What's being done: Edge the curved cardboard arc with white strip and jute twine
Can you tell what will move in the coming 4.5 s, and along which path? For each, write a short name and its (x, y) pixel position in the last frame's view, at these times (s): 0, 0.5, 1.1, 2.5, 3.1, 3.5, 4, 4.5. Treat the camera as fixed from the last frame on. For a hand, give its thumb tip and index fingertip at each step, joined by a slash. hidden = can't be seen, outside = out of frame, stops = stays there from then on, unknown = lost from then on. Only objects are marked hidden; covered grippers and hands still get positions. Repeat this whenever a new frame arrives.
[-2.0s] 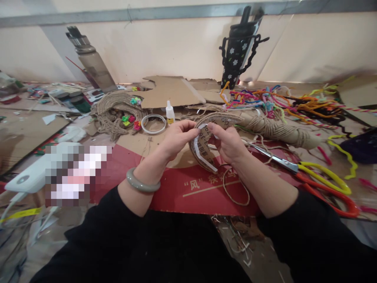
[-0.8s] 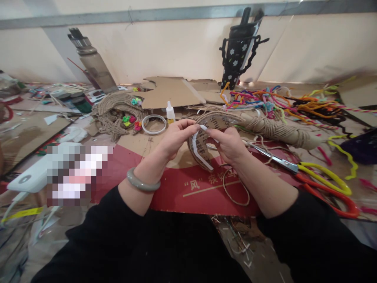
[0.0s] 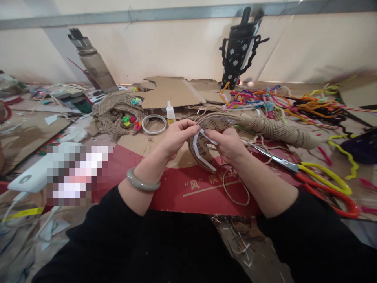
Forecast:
white tape backing strip: (198, 134) (200, 134) (198, 126) (201, 127) (199, 129) (197, 135) (194, 142) (194, 143)
right hand: (202, 132)/(201, 127) (204, 126)/(201, 126) (199, 127)/(203, 135) (206, 121)/(202, 130) (201, 128)/(198, 126) (199, 133)/(196, 133) (198, 136)/(195, 134) (198, 136)/(195, 135)

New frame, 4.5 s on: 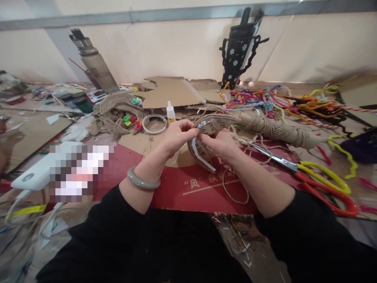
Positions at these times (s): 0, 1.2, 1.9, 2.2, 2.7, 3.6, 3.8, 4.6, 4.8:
curved cardboard arc edged with jute: (210, 124) (210, 116) (210, 114) (210, 117) (210, 117) (210, 110) (209, 106) (210, 115) (211, 114)
white tape backing strip: (194, 142) (199, 127) (204, 126) (200, 128) (199, 128) (199, 123) (197, 123) (200, 130) (201, 130)
left hand: (199, 130)/(195, 132) (199, 128)/(197, 128) (198, 127)/(196, 127) (201, 129)/(197, 129) (198, 131)/(195, 132) (195, 124)/(192, 125) (193, 121)/(190, 123) (199, 128)/(196, 128) (200, 127)/(197, 128)
right hand: (198, 136)/(195, 134) (202, 131)/(201, 130) (207, 122)/(202, 134) (200, 129)/(198, 128) (199, 130)/(198, 131) (199, 127)/(205, 132) (200, 126)/(205, 132) (198, 129)/(200, 134) (198, 128)/(202, 134)

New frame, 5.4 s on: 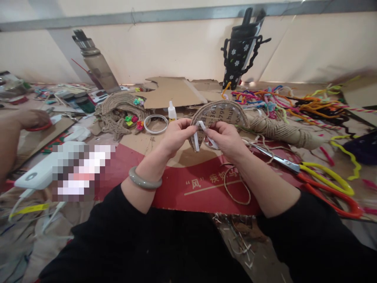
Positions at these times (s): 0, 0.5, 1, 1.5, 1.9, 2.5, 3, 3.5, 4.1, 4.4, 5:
curved cardboard arc edged with jute: (217, 112) (215, 107) (217, 111) (218, 114) (222, 113) (221, 112) (223, 107) (222, 102) (212, 90) (213, 89) (223, 107)
white tape backing strip: (203, 127) (201, 127) (206, 128) (203, 127) (204, 124) (202, 127) (207, 123) (205, 120) (201, 121) (202, 129) (205, 134)
left hand: (201, 128)/(198, 129) (198, 122)/(193, 124) (201, 125)/(197, 127) (203, 128)/(199, 130) (202, 129)/(200, 130) (198, 125)/(197, 127) (202, 127)/(199, 129) (198, 124)/(196, 127) (192, 118)/(189, 120) (192, 117)/(189, 121) (201, 126)/(199, 129)
right hand: (200, 129)/(204, 131) (204, 134)/(202, 128) (208, 122)/(204, 133) (201, 128)/(201, 134) (203, 125)/(206, 133) (200, 129)/(207, 137) (206, 125)/(213, 130) (206, 124)/(206, 126) (206, 124)/(207, 127) (216, 114)/(211, 124) (202, 126)/(207, 135)

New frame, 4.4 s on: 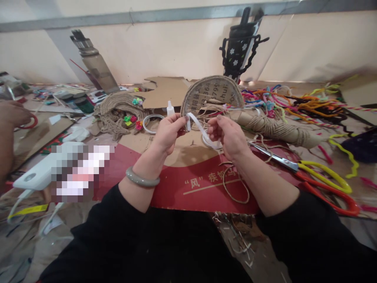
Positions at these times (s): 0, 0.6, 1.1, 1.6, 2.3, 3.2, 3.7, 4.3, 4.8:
curved cardboard arc edged with jute: (211, 89) (221, 106) (218, 94) (216, 88) (200, 61) (218, 93) (219, 103) (220, 105) (222, 103)
white tape backing strip: (200, 128) (203, 134) (199, 134) (201, 132) (184, 119) (203, 131) (204, 137) (212, 140) (211, 140)
left hand: (191, 117)/(187, 120) (200, 125)/(197, 128) (197, 121)/(192, 123) (193, 117)/(188, 120) (178, 107)/(175, 111) (197, 119)/(193, 124) (200, 124)/(197, 127) (199, 125)/(198, 128) (200, 122)/(197, 124)
right hand: (214, 114)/(210, 123) (200, 126)/(205, 135) (198, 131)/(201, 133) (207, 125)/(206, 123) (207, 129)/(204, 128) (210, 118)/(203, 132) (201, 125)/(205, 134) (200, 127)/(204, 135) (199, 128)/(205, 134)

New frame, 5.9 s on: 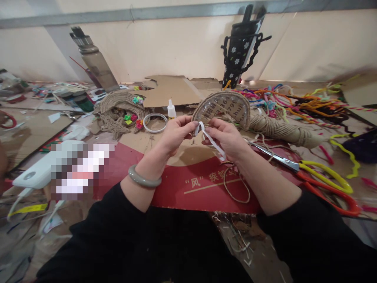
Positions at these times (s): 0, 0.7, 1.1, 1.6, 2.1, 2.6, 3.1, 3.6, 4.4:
curved cardboard arc edged with jute: (222, 104) (224, 101) (225, 100) (229, 103) (230, 102) (232, 101) (231, 102) (227, 93) (236, 102)
white tape backing strip: (211, 140) (204, 128) (203, 126) (206, 124) (206, 123) (207, 124) (205, 126) (203, 123) (208, 123)
left hand: (199, 123)/(198, 124) (201, 122)/(198, 123) (202, 121)/(198, 124) (203, 127)/(201, 127) (202, 130)/(202, 130) (203, 133)/(204, 132) (202, 127)/(201, 131) (200, 124)/(199, 128) (208, 131)/(203, 138)
right hand: (201, 129)/(201, 125) (201, 126)/(204, 128) (202, 125)/(204, 129) (204, 121)/(211, 129) (204, 122)/(211, 128) (206, 121)/(214, 128) (202, 123)/(212, 130) (201, 123)/(207, 129) (206, 121)/(215, 131)

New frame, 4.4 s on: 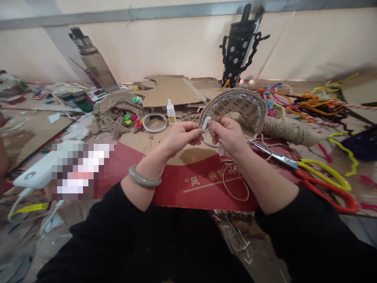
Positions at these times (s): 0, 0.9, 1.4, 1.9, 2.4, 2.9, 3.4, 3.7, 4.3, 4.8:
curved cardboard arc edged with jute: (234, 101) (207, 77) (204, 75) (212, 104) (217, 120) (227, 113) (233, 107) (213, 130) (190, 157) (190, 160)
white tape backing strip: (207, 122) (196, 124) (200, 167) (200, 167) (200, 167) (200, 167) (237, 213) (223, 245) hidden hidden
left hand: (207, 130)/(202, 137) (189, 109)/(186, 117) (186, 107)/(183, 114) (188, 113)/(187, 116) (188, 115)/(187, 119) (187, 128)/(186, 128) (229, 226)/(231, 230) (199, 172)/(199, 168) (165, 145)/(164, 145) (168, 146)/(167, 144)
right hand: (205, 120)/(214, 130) (199, 130)/(199, 133) (195, 139)/(192, 146) (243, 104)/(229, 111) (226, 106)/(222, 110) (235, 104)/(232, 105) (242, 100)/(237, 100) (216, 114)/(213, 114) (194, 142)/(191, 142) (204, 142)/(206, 144)

